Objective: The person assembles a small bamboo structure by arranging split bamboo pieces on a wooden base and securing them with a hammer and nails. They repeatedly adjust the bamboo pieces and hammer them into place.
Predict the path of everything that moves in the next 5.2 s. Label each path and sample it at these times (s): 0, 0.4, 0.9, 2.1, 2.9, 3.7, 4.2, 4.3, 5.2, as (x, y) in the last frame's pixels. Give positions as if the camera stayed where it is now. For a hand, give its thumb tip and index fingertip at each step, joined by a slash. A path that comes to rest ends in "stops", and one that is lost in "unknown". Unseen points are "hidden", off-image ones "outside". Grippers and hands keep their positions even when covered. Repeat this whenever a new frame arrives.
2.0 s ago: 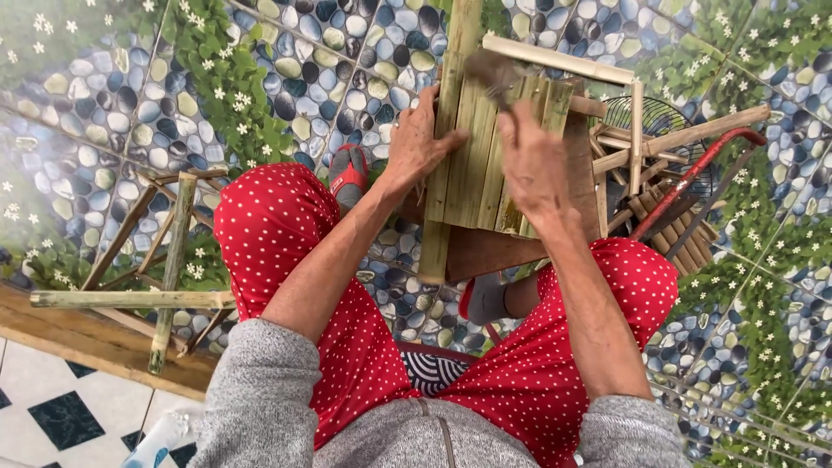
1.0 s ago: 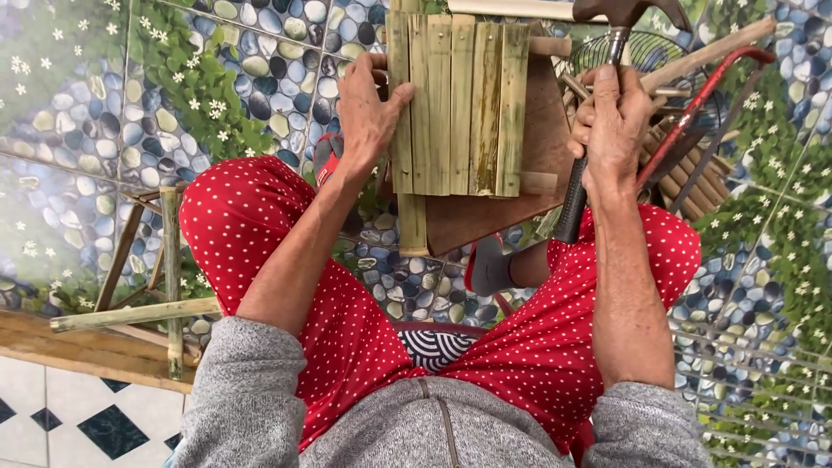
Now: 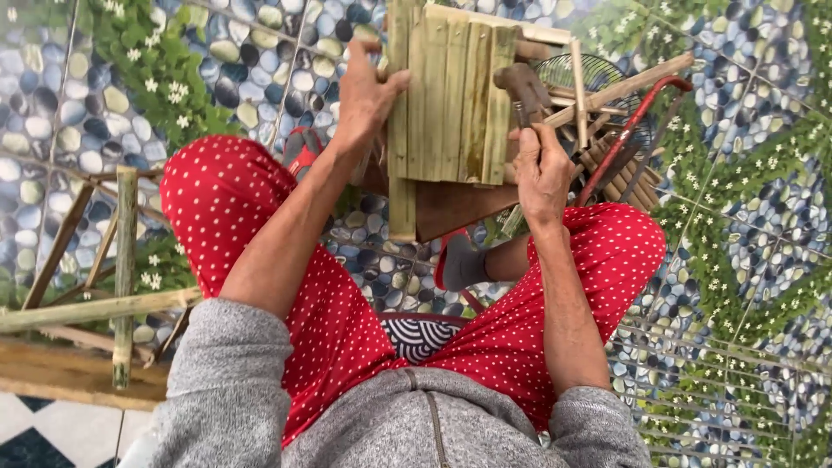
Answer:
claw hammer with black grip: (528, 127) (572, 120) (550, 124) (553, 133) (543, 137) (584, 140) (519, 136) (516, 137) (524, 155)
slatted bamboo panel: (450, 99) (447, 101) (451, 97) (447, 95) (473, 98) (464, 103) stops
left hand: (408, 74)/(382, 52) (411, 77)/(392, 63) (408, 75)/(399, 68) (406, 73)/(395, 53) (470, 183)/(464, 192) (441, 160)/(435, 165) (433, 153)/(440, 176) (435, 156)/(440, 173) (441, 155)/(446, 182)
right hand: (528, 131)/(513, 137) (570, 117)/(551, 125) (533, 113)/(536, 123) (538, 112)/(537, 111) (528, 119)/(533, 119) (605, 116)/(578, 111) (511, 139)/(516, 117) (509, 138)/(515, 115) (506, 107)/(489, 110)

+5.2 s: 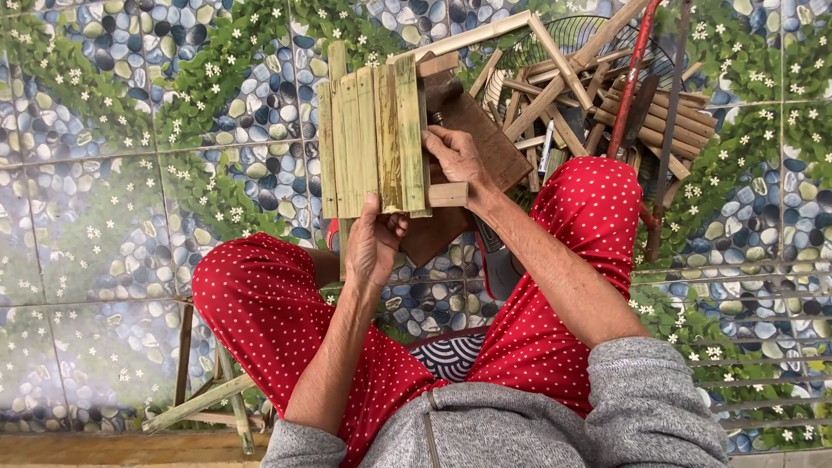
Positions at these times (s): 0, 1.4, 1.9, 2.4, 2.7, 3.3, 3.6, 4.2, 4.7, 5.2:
claw hammer with black grip: (458, 159) (474, 207) (471, 212) (480, 205) (484, 216) (474, 232) (468, 221) (419, 152) (442, 161) (461, 168)
slatted bamboo panel: (372, 140) (370, 140) (371, 136) (376, 111) (376, 119) (386, 120) (385, 143) (366, 148) (376, 147) (370, 156)
split bamboo slat: (424, 146) (425, 150) (425, 144) (413, 116) (411, 119) (402, 118) (403, 141) (382, 149) (409, 135) (468, 128)
left hand: (370, 193)/(385, 212) (362, 187)/(378, 169) (394, 247)/(413, 261) (351, 182)/(348, 145) (361, 169)/(358, 145) (360, 200)/(351, 181) (344, 205)/(354, 177) (355, 94)/(334, 44) (371, 96)/(344, 40) (349, 95)/(322, 47)
right hand: (417, 128)/(409, 135) (425, 109)/(406, 106) (428, 106)/(421, 100) (427, 82)/(409, 78) (425, 89)/(405, 87) (411, 96)/(401, 71) (394, 114)/(390, 102) (366, 131)/(355, 108) (395, 122)/(397, 110) (443, 108)/(449, 102)

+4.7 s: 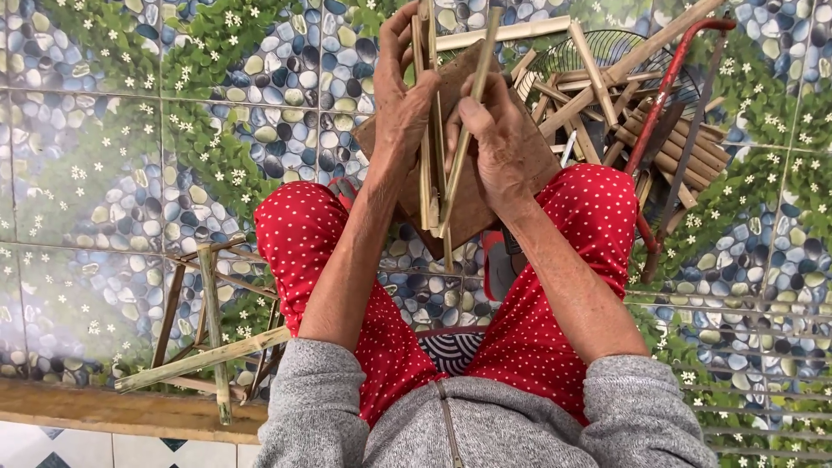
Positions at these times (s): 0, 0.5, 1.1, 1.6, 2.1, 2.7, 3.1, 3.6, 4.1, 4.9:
claw hammer with black grip: (488, 155) (500, 165) (509, 170) (618, 126) (631, 130) (512, 144) (424, 121) (390, 123) (384, 129) (380, 130)
slatted bamboo panel: (428, 130) (411, 139) (401, 144) (431, 122) (430, 132) (439, 147) (443, 150) (432, 150) (433, 155) (439, 160)
split bamboo slat: (468, 124) (515, 125) (499, 118) (672, 65) (681, 85) (547, 108) (555, 172) (479, 225) (468, 212) (468, 213)
left hand: (432, 76)/(419, 10) (412, 71)/(389, 13) (393, 114)/(364, 26) (484, 145)/(559, 79) (506, 178)/(536, 149) (494, 201)/(499, 168) (426, 166)/(416, 140) (401, 157)/(386, 131) (396, 156)/(381, 128) (392, 149)/(370, 110)
right hand: (458, 107)/(458, 95) (495, 100)/(500, 96) (491, 142)/(503, 138) (626, 92)/(620, 96) (642, 95)/(641, 91) (514, 115)/(516, 107) (571, 167)/(578, 140) (499, 206)/(483, 195) (477, 209)/(480, 217) (476, 214)/(479, 219)

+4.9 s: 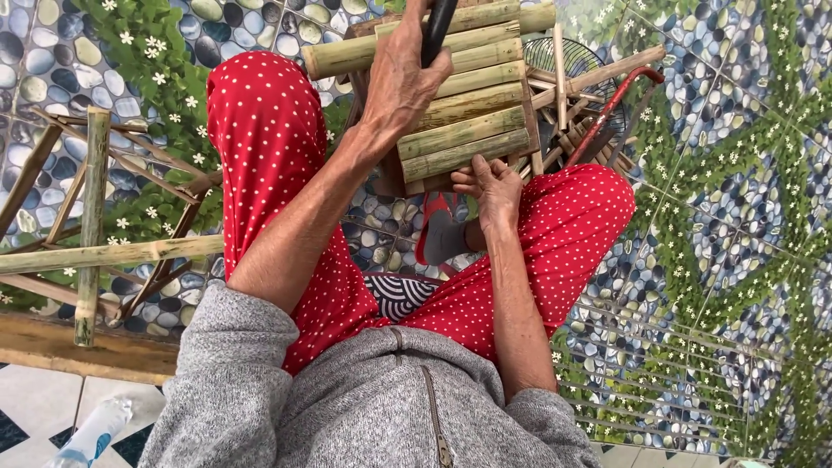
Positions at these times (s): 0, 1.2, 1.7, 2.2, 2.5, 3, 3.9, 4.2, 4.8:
claw hammer with black grip: (441, 20) outside outside (380, 7) (380, 10) (382, 3) outside outside outside
left hand: (442, 48)/outside outside (393, 3)/outside outside/(389, 9) outside/(386, 20) (401, 5)/outside (414, 16)/outside (418, 16)/outside (411, 32)/outside
right hand: (474, 157)/(473, 164) (474, 158)/(474, 169) (475, 155)/(474, 166) (475, 155)/(473, 165) (476, 156)/(474, 166) (476, 159)/(475, 164) (477, 161)/(476, 165) (477, 161)/(475, 165) (512, 166)/(495, 171)

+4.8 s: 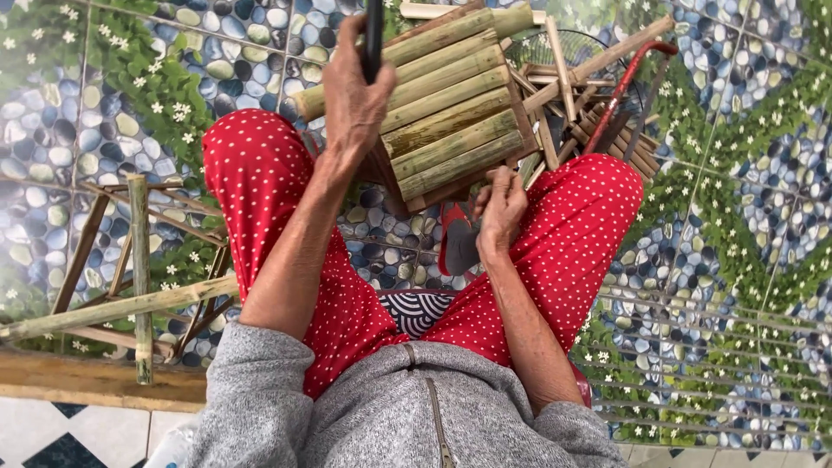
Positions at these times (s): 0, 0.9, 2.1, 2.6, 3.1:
claw hammer with black grip: (373, 26) (539, 38) (328, 65) (29, 273) (160, 285)
left hand: (380, 64)/(367, 23) (500, 142)/(492, 78) (344, 85)/(349, 68) (34, 262)/(38, 247) (176, 295)/(164, 296)
right hand: (504, 172)/(489, 179) (495, 70)/(508, 34) (356, 141)/(357, 77) (543, 170)/(533, 153) (598, 196)/(591, 177)

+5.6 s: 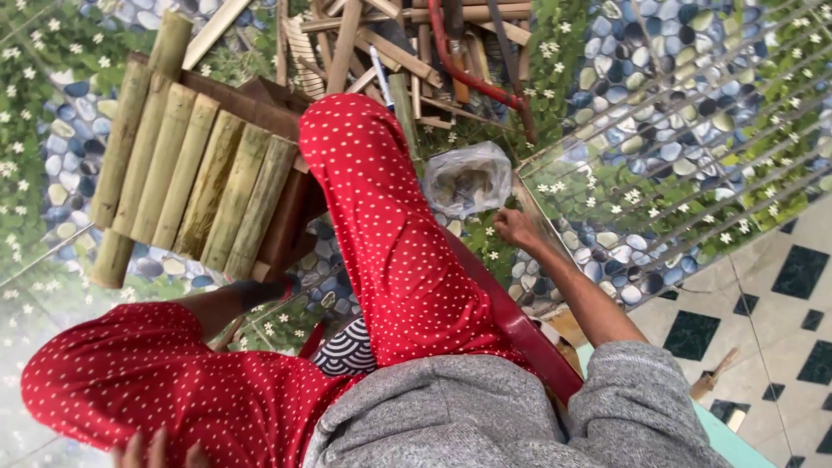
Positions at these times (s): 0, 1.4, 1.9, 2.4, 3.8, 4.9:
split bamboo slat: (261, 208) (261, 208) (261, 208) (261, 208) (261, 208) (175, 160)
left hand: (202, 425)/(183, 413) (189, 440)/(171, 426) (124, 383)/(98, 364) (98, 339)/(94, 325) (107, 324)/(110, 312) (96, 330)/(107, 316)
right hand: (494, 225)/(491, 225) (499, 241)/(494, 243) (492, 247)/(488, 249) (498, 257)/(491, 256) (330, 170)/(317, 171) (185, 172)/(164, 168)

